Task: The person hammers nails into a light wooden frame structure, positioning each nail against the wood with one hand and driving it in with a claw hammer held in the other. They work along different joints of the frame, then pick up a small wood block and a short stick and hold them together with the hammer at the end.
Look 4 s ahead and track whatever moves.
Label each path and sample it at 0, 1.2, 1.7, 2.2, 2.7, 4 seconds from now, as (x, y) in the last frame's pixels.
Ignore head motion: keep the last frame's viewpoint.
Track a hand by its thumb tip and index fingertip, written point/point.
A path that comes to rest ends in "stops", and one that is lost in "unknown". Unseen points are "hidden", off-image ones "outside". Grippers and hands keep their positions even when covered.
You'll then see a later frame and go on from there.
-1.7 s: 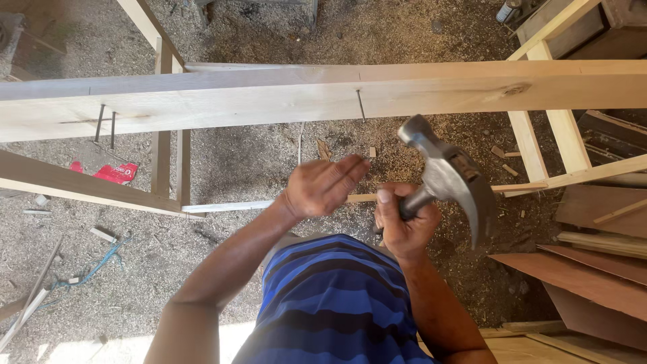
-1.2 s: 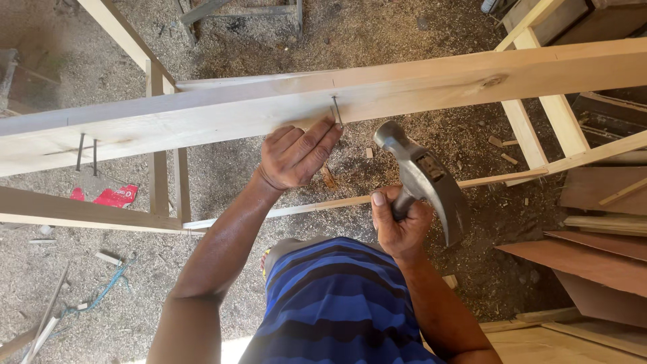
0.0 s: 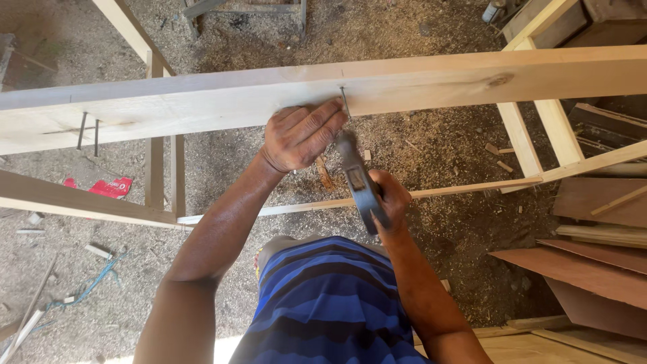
claw hammer: (361, 186) (362, 191) (363, 223) (408, 188) (487, 166) (631, 113)
left hand: (341, 120)/(346, 112) (340, 114)/(349, 105) (326, 123)/(328, 118) (427, 174)/(433, 159) (489, 175)/(484, 186) (534, 101)/(553, 88)
right hand: (359, 186)/(364, 185) (366, 193)/(368, 184) (359, 199)/(362, 190) (396, 196)/(399, 189) (487, 185)/(488, 171) (577, 144)/(570, 147)

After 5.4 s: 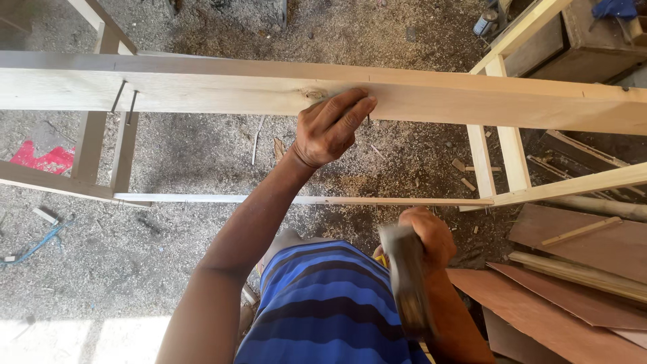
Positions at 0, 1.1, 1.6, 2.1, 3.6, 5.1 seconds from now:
claw hammer: (406, 275) (385, 185) (405, 210) (426, 308) (420, 193) (416, 187)
steel nail: (369, 117) (370, 118) (371, 118) (372, 115) (370, 102) (370, 102)
steel nail: hidden hidden hidden hidden (361, 186) (356, 134)
left hand: (355, 106)/(370, 96) (352, 98)/(375, 95) (365, 104)/(373, 96) (364, 105)/(371, 96) (323, 155)/(348, 162) (359, 120)/(366, 115)
right hand: (406, 237)/(402, 218) (385, 195)/(388, 194) (397, 215)/(399, 212) (417, 253)/(412, 239) (383, 203)/(381, 208) (398, 207)/(385, 198)

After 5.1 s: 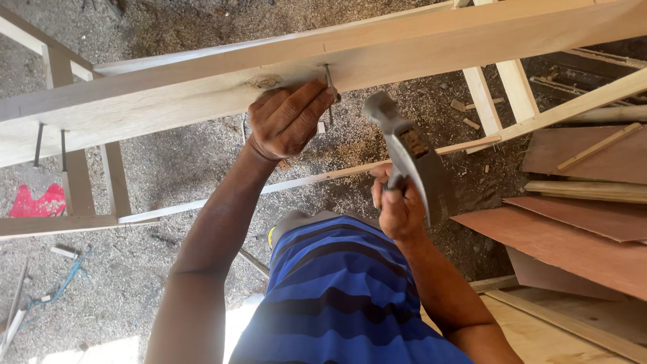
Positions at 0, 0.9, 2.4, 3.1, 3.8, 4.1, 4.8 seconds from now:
claw hammer: (406, 157) (360, 162) (371, 203) (443, 211) hidden hidden (581, 24)
steel nail: (331, 111) (331, 105) (331, 104) (342, 81) stops
left hand: (327, 97)/(332, 91) (329, 82)/(331, 76) (341, 89)/(337, 80) (346, 112)/(329, 96) (568, 151)/(549, 93) (529, 99)/(502, 60) (625, 23)/(531, 43)
right hand: (391, 185)/(376, 175) (364, 167)/(366, 171) (378, 186)/(375, 177) (386, 203)/(387, 222) (635, 240)/(611, 247) unknown

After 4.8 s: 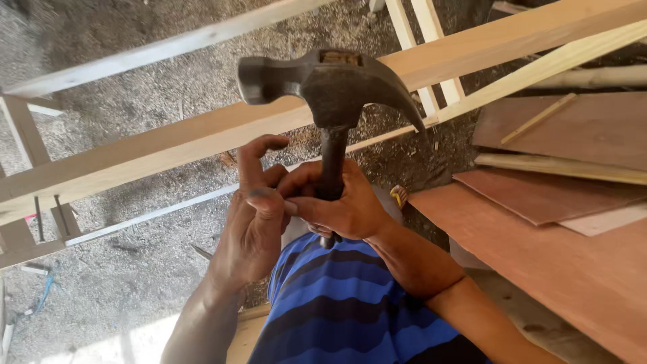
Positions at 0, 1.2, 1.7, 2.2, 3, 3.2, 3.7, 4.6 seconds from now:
claw hammer: (334, 116) (425, 88) (388, 120) (382, 118) (386, 121) (388, 122) (392, 123) (366, 184)
steel nail: hidden (353, 180) (313, 119) (321, 118) (324, 111) (322, 117) (320, 120) (325, 114)
left hand: (258, 198)/(283, 142) (342, 191)/(348, 190) (309, 134)/(318, 122) (310, 132)/(323, 121) (322, 125)/(323, 114) (319, 121)/(319, 109) (319, 121)/(317, 110) (312, 112)/(318, 100)
right hand: (290, 205)/(283, 198) (363, 150)/(352, 154) (401, 163)/(379, 168) (393, 165)/(379, 170) (396, 167)/(378, 173) (399, 167)/(381, 173) (403, 169)/(384, 175) (383, 210)/(379, 190)

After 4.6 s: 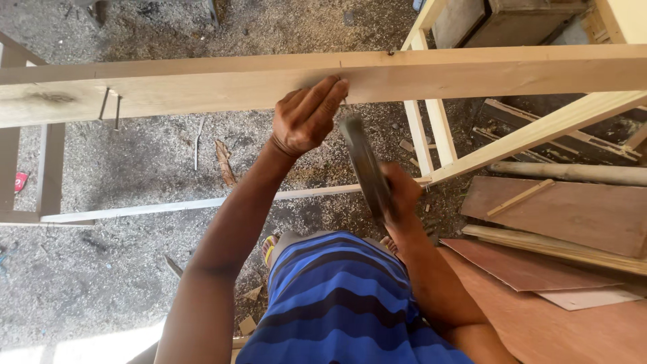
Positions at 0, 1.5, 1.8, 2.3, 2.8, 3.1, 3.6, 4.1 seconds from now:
claw hammer: (366, 167) (391, 210) (365, 159) (382, 186) (387, 127) (371, 131) (357, 137) (429, 170)
bunch of nails: hidden hidden hidden hidden (334, 160) (325, 159) (314, 167) (319, 165)
left hand: (334, 90)/(342, 79) (335, 85)/(342, 77) (340, 86)/(342, 74) (345, 91)/(341, 80) (296, 133)/(327, 126) (288, 133)/(318, 125) (283, 136)/(314, 127) (334, 153)/(344, 148)
right hand: (378, 189)/(376, 178) (378, 192)/(381, 189) (371, 171)/(376, 169) (369, 172)/(375, 170) (352, 174)/(357, 166) (345, 168)/(347, 168) (329, 172)/(335, 170) (365, 166)/(369, 168)

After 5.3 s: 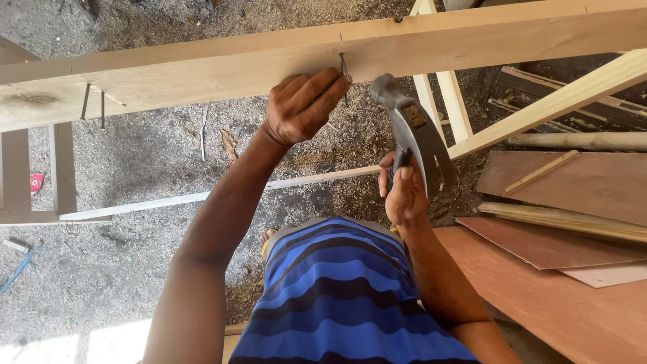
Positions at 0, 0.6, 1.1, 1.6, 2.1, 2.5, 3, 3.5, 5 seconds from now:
claw hammer: (409, 136) (369, 202) (357, 153) (384, 232) (395, 230) (377, 219) (404, 151) (467, 137) (615, 123)
bunch of nails: hidden hidden hidden hidden hidden hidden (352, 132) (397, 139) hidden
left hand: (338, 85)/(347, 78) (341, 85)/(346, 76) (339, 72)/(347, 68) (337, 75)/(344, 71) (338, 74)/(344, 74) (338, 75)/(344, 73) (335, 106)/(364, 112) (378, 96)/(414, 102) (536, 51)/(547, 50)
right hand: (406, 172)/(386, 165) (369, 178)/(373, 174) (364, 162)/(371, 157) (378, 183)/(379, 173) (380, 174)/(384, 172) (382, 180)/(385, 170) (368, 172)/(375, 163) (411, 150)/(416, 148) (577, 134)/(550, 134)

